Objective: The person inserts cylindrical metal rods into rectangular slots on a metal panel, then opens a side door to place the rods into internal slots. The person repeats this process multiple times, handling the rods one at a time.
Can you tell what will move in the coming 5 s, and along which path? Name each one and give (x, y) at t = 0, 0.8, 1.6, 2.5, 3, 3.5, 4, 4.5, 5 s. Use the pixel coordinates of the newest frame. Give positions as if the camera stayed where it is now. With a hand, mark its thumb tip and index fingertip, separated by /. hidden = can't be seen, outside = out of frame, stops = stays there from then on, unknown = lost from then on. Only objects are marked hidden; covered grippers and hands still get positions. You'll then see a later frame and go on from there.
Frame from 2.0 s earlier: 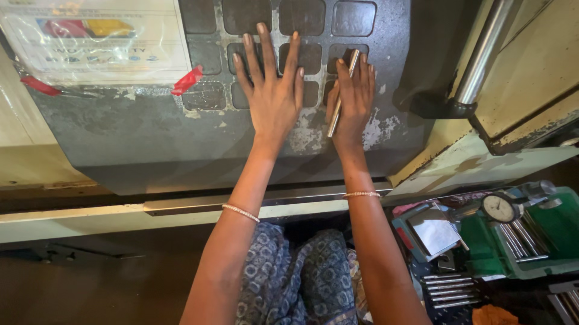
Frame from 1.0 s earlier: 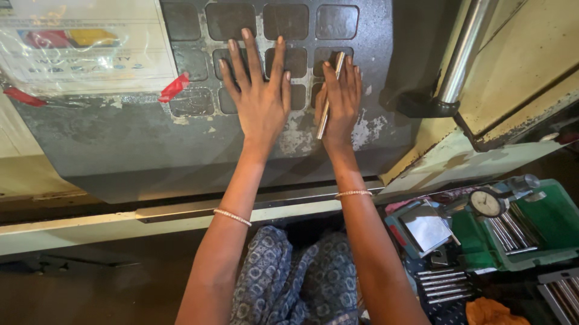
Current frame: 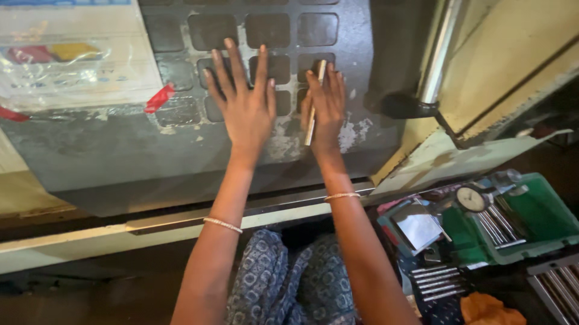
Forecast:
grey sliding machine door: (220, 72) (220, 72) (202, 72) (198, 71) (197, 73) (196, 74) (195, 77) (194, 81) (197, 81)
cylindrical steel rod: (315, 103) (405, 198) (403, 219) (394, 223) (387, 224) (385, 224) (383, 227) (381, 231) (383, 232)
left hand: (271, 80)/(263, 48) (416, 63)/(378, 41) (409, 70)/(391, 55) (406, 70)/(394, 60) (408, 72)/(392, 61) (407, 72)/(392, 62) (408, 76)/(390, 62) (410, 80)/(394, 68) (411, 81)/(393, 64)
right hand: (311, 93)/(312, 74) (416, 184)/(397, 180) (409, 206)/(393, 202) (405, 211)/(386, 204) (397, 211)/(379, 203) (389, 211)/(380, 203) (387, 214)/(377, 207) (383, 217)/(373, 211) (386, 218)/(374, 211)

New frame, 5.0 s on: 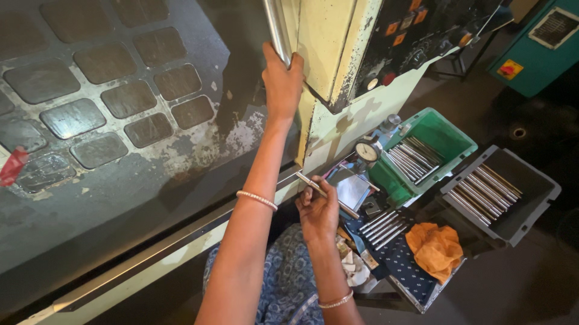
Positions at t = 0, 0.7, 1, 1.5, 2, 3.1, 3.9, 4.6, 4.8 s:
right hand: (325, 182)/(314, 180) (330, 181)/(318, 177) (327, 178)/(317, 170) (321, 179)/(313, 166) (332, 178)/(325, 175) (327, 180)/(319, 170) (345, 178)/(315, 166) (333, 172)/(309, 164) (334, 171)/(310, 164)

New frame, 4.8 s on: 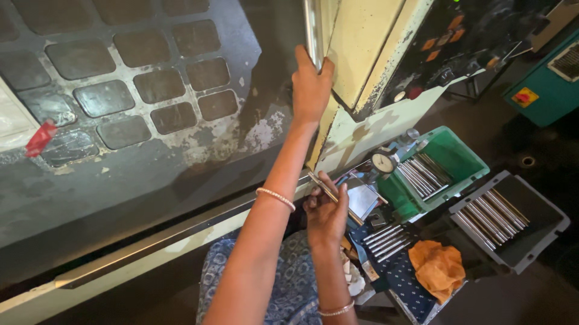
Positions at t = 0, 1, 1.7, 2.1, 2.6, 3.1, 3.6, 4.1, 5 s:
grey sliding machine door: (104, 98) (103, 97) (104, 97) (104, 96) (104, 96) (105, 97) (106, 97) (72, 104) outside
cylindrical steel rod: (336, 198) (337, 196) (336, 197) (336, 198) (334, 198) (335, 198) (333, 197) (332, 192) (277, 168)
left hand: (328, 59)/(310, 50) (324, 58)/(308, 51) (325, 58)/(309, 51) (325, 58)/(308, 50) (326, 59)/(310, 50) (326, 59)/(310, 51) (325, 60)/(311, 51) (304, 65)/(286, 56) (108, 103)/(105, 103)
right hand: (346, 186)/(322, 175) (340, 186)/(324, 172) (337, 187)/(325, 183) (337, 188)/(326, 184) (335, 188)/(324, 184) (336, 187)/(323, 184) (335, 187)/(325, 183) (333, 181)/(323, 178) (277, 154)/(262, 159)

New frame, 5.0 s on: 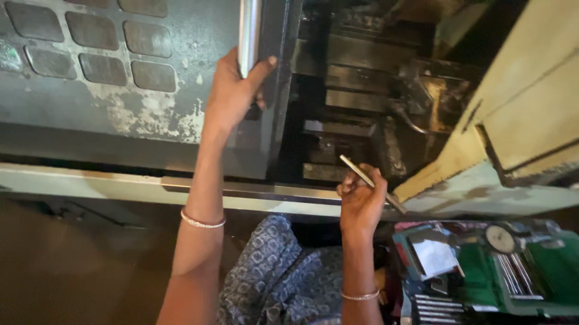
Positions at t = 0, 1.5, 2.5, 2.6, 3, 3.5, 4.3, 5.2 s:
grey sliding machine door: (36, 23) outside outside outside outside outside outside outside
cylindrical steel rod: (372, 183) (263, 67) (271, 80) (266, 78) (264, 80) (263, 78) (247, 49) (236, 46)
cylindrical steel rod: hidden (265, 59) (265, 59) (260, 59) (260, 58) (259, 59) hidden (271, 146)
left hand: (275, 60)/(268, 59) outside outside outside outside outside outside (160, 57)/(148, 30)
right hand: (379, 171)/(362, 168) (296, 38)/(289, 49) (276, 59)/(284, 59) (269, 55)/(277, 54) (266, 54)/(271, 54) (264, 53)/(269, 53) (264, 37)/(260, 46) (275, 120)/(273, 120)

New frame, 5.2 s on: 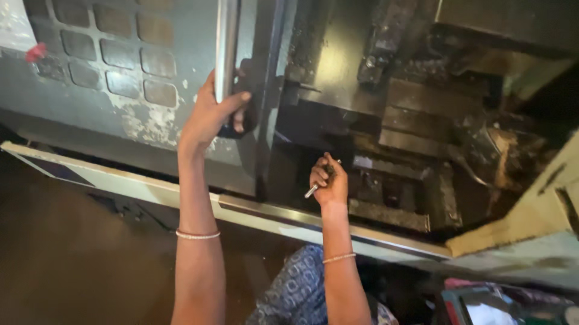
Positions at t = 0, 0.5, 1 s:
grey sliding machine door: (79, 45) (119, 73) (229, 78)
cylindrical steel rod: (323, 179) (362, 236) (469, 273)
left hand: (248, 96)/(241, 73) (262, 87)/(251, 84) (424, 123)/(405, 105)
right hand: (330, 155)/(328, 154) (376, 205)/(375, 214) (482, 249)/(478, 238)

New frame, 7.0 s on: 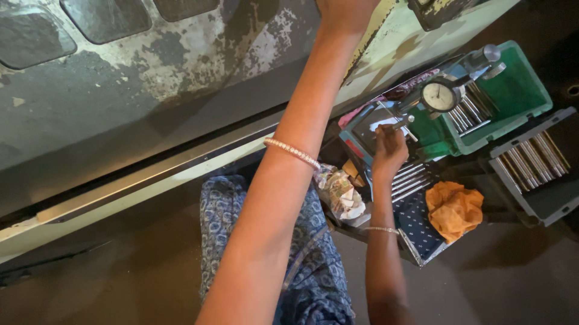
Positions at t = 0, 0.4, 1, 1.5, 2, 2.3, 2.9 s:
cylindrical steel rod: (394, 127) (396, 120) (417, 137) (401, 155) (417, 156) (415, 170) (364, 171)
right hand: (379, 129)/(383, 125) (392, 119)/(394, 110) (406, 139)/(407, 140) (391, 146)/(404, 160) (400, 153)/(403, 159) (402, 165)/(400, 171) (365, 183)/(363, 180)

